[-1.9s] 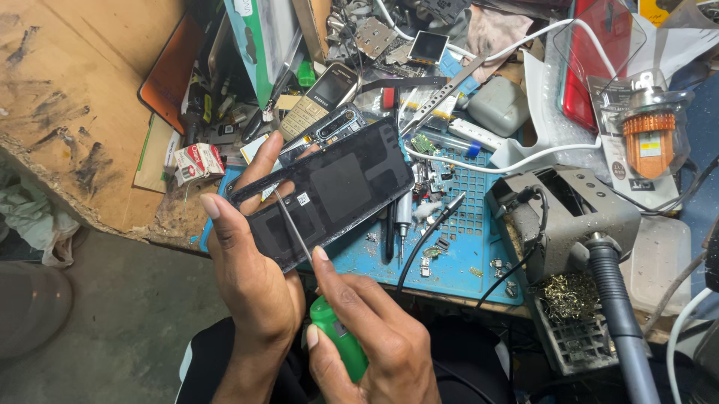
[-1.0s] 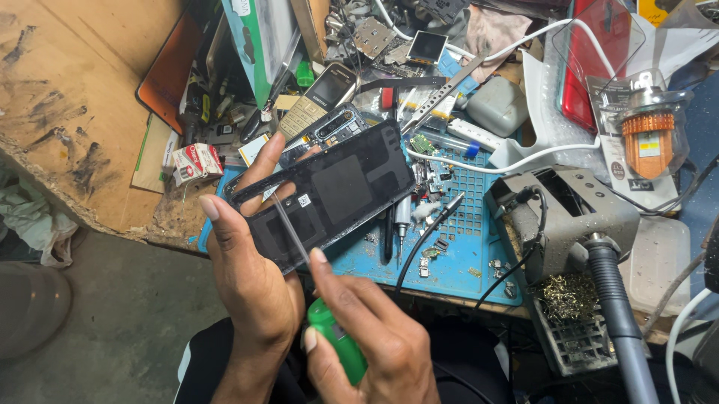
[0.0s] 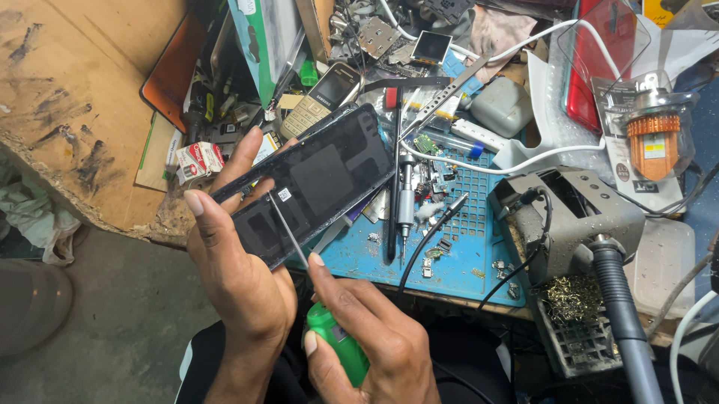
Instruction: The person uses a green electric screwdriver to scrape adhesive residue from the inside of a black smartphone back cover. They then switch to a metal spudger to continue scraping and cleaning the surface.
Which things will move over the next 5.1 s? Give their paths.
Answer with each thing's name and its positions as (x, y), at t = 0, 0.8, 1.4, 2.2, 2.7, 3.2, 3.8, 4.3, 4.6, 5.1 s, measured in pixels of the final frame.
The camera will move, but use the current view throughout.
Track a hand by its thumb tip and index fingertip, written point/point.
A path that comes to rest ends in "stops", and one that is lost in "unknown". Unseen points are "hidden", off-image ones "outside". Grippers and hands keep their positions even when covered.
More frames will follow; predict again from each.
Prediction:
left hand: (174, 180)/(256, 138) (169, 183)/(255, 136) (171, 177)/(258, 135) (171, 187)/(259, 141) (169, 186)/(257, 140) (162, 187)/(252, 137) (173, 190)/(261, 141) (173, 189)/(258, 139) (167, 190)/(256, 139) (153, 200)/(257, 136)
right hand: (317, 338)/(317, 260) (316, 341)/(314, 264) (310, 348)/(306, 269) (317, 335)/(321, 255) (309, 348)/(305, 270) (316, 345)/(312, 266) (310, 349)/(307, 271) (314, 345)/(311, 267) stops

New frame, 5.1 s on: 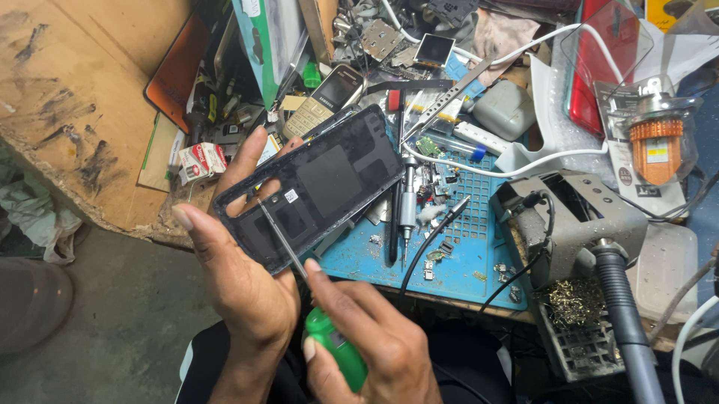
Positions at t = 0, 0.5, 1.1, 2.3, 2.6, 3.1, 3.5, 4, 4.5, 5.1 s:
black phone back cover: (311, 189) (308, 186) (331, 200) (338, 209) (327, 199) (346, 211) (357, 212) (356, 212) (361, 214) (383, 208)
green electric screwdriver: (336, 345) (329, 353) (352, 333) (338, 336) (333, 339) (359, 320) (358, 321) (360, 321) (363, 321) (376, 320)
left hand: (157, 199)/(260, 136) (146, 200)/(255, 136) (244, 180)/(273, 188) (260, 186)/(263, 201) (228, 177)/(244, 194) (220, 178)/(254, 215) (234, 172)/(240, 178) (201, 157)/(227, 174) (210, 172)/(249, 156) (204, 180)/(249, 192)
right hand: (314, 343)/(312, 264) (312, 358)/(299, 278) (324, 334)/(333, 252) (317, 339)/(311, 260) (311, 344)/(307, 261) (341, 316)/(350, 233) (339, 322)/(354, 239) (343, 320)/(360, 238) (345, 321)/(364, 240) (364, 311)/(388, 232)

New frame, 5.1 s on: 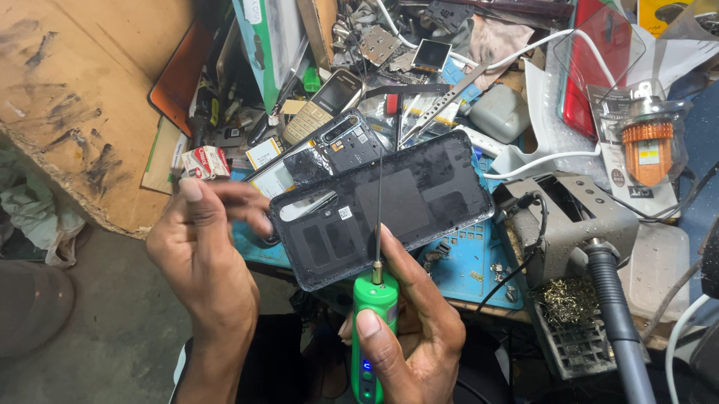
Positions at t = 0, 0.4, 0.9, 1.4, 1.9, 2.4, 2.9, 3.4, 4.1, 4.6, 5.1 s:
black phone back cover: (381, 210) (380, 210) (376, 213) (374, 215) (373, 217) (375, 216) (376, 216) (375, 215) (367, 213) (311, 196) (312, 204)
left hand: (203, 183)/(247, 194) (234, 184)/(189, 179) (208, 177)/(240, 154) (260, 183)/(251, 180) (256, 191)/(237, 178) (269, 195)/(206, 145) (222, 182)/(244, 161) (233, 176)/(176, 154) (310, 202)/(327, 174) (255, 188)/(271, 169) (262, 191)/(275, 173)
right hand: (363, 312)/(386, 234) (363, 318)/(384, 234) (359, 319)/(383, 240) (356, 318)/(380, 240) (359, 314)/(381, 240) (358, 320)/(382, 241) (361, 319)/(383, 243) (361, 317)/(384, 241) (353, 315)/(377, 236) (361, 299)/(373, 227) (363, 300)/(374, 229)

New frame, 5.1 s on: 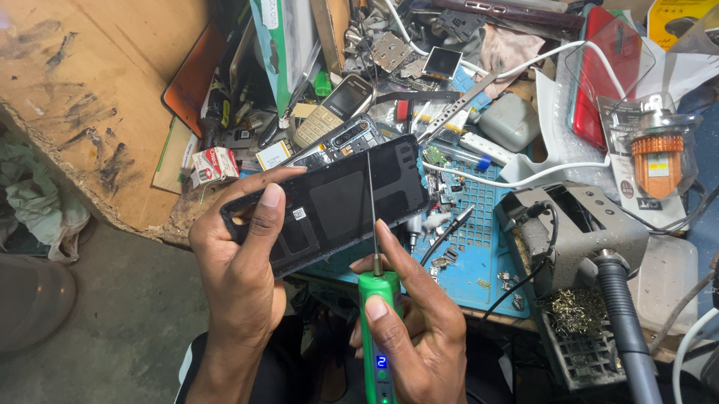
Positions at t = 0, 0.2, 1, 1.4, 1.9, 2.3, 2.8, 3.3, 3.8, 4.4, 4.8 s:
black phone back cover: (327, 205) (326, 206) (326, 208) (325, 208) (327, 207) (329, 208) (297, 183) (280, 158) (274, 156) (276, 154) (285, 159)
green electric screwdriver: (380, 319) (376, 320) (379, 320) (364, 331) (368, 329) (366, 330) (381, 317) (354, 332) (354, 337) (348, 345) (353, 342)
left hand: (279, 191)/(292, 174) (277, 190)/(291, 174) (280, 191)/(296, 176) (276, 193)/(294, 177) (278, 192)/(297, 178) (280, 194)/(296, 176) (225, 185)/(265, 162) (199, 189)/(240, 152) (195, 187)/(236, 152) (198, 190)/(234, 157) (214, 194)/(247, 163)
right hand: (373, 302)/(385, 232) (367, 303)/(378, 233) (373, 301)/(384, 228) (349, 317)/(355, 246) (353, 314)/(360, 247) (351, 314)/(358, 248) (377, 299)/(394, 229) (344, 316)/(348, 248) (342, 326)/(338, 258) (334, 338)/(328, 268) (338, 328)/(339, 265)

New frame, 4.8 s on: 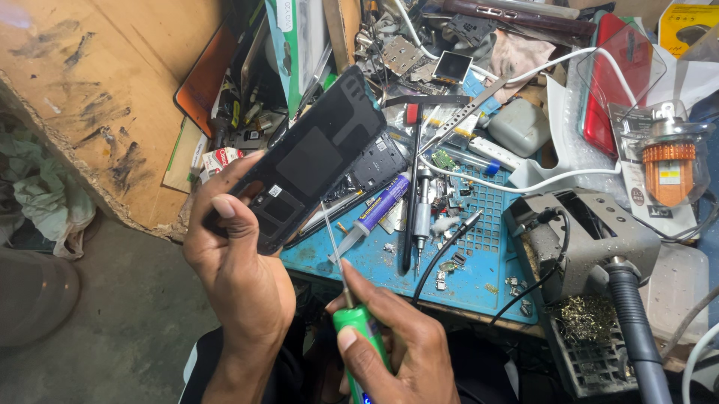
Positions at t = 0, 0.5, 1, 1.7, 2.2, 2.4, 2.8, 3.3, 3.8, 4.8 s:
black phone back cover: (297, 160) (301, 166) (295, 165) (301, 168) (312, 176) (319, 178) (383, 191) (366, 207) (316, 231) (342, 235)
green electric screwdriver: (361, 345) (365, 343) (355, 351) (360, 349) (376, 341) (384, 333) (399, 317) (395, 322) (378, 335) (413, 315)
left hand: (227, 194)/(258, 164) (232, 193)/(265, 173) (227, 190)/(262, 171) (235, 191)/(267, 172) (250, 196)/(278, 179) (254, 198)/(280, 176) (297, 209)/(324, 179) (291, 219)/(305, 230) (311, 222)/(322, 191) (288, 206)/(291, 186)
right hand: (346, 331)/(347, 267) (353, 333)/(354, 270) (343, 343)/(342, 274) (348, 339)/(347, 277) (371, 322)/(370, 264) (380, 311)/(383, 253) (411, 305)/(418, 237) (395, 311)/(402, 243) (364, 330)/(366, 260) (422, 293)/(437, 236)

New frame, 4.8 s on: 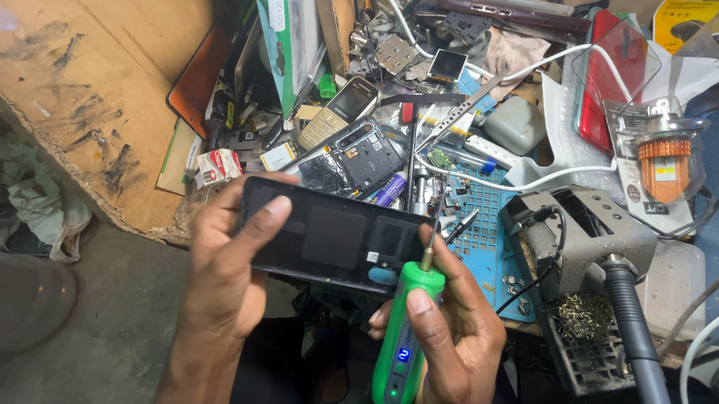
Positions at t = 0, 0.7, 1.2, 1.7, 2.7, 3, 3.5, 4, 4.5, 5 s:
black phone back cover: (338, 237) (343, 214) (354, 219) (351, 219) (359, 220) stops
green electric screwdriver: (410, 315) (370, 337) (368, 342) (373, 343) (367, 345) (364, 348) (365, 347) (363, 349) (368, 347) (373, 344)
left hand: (283, 208)/(287, 188) (275, 192)/(306, 175) (280, 199)/(315, 180) (275, 202)/(312, 181) (285, 200)/(321, 179) (288, 203)/(326, 179) (280, 204)/(314, 170) stops
right hand: (419, 294)/(433, 236) (358, 319)/(374, 246) (355, 325)/(365, 248) (363, 326)/(373, 254) (353, 335)/(362, 255) (350, 340)/(356, 258) (352, 336)/(359, 255) (347, 341)/(359, 257) (352, 335)/(364, 251) (360, 334)/(372, 252)

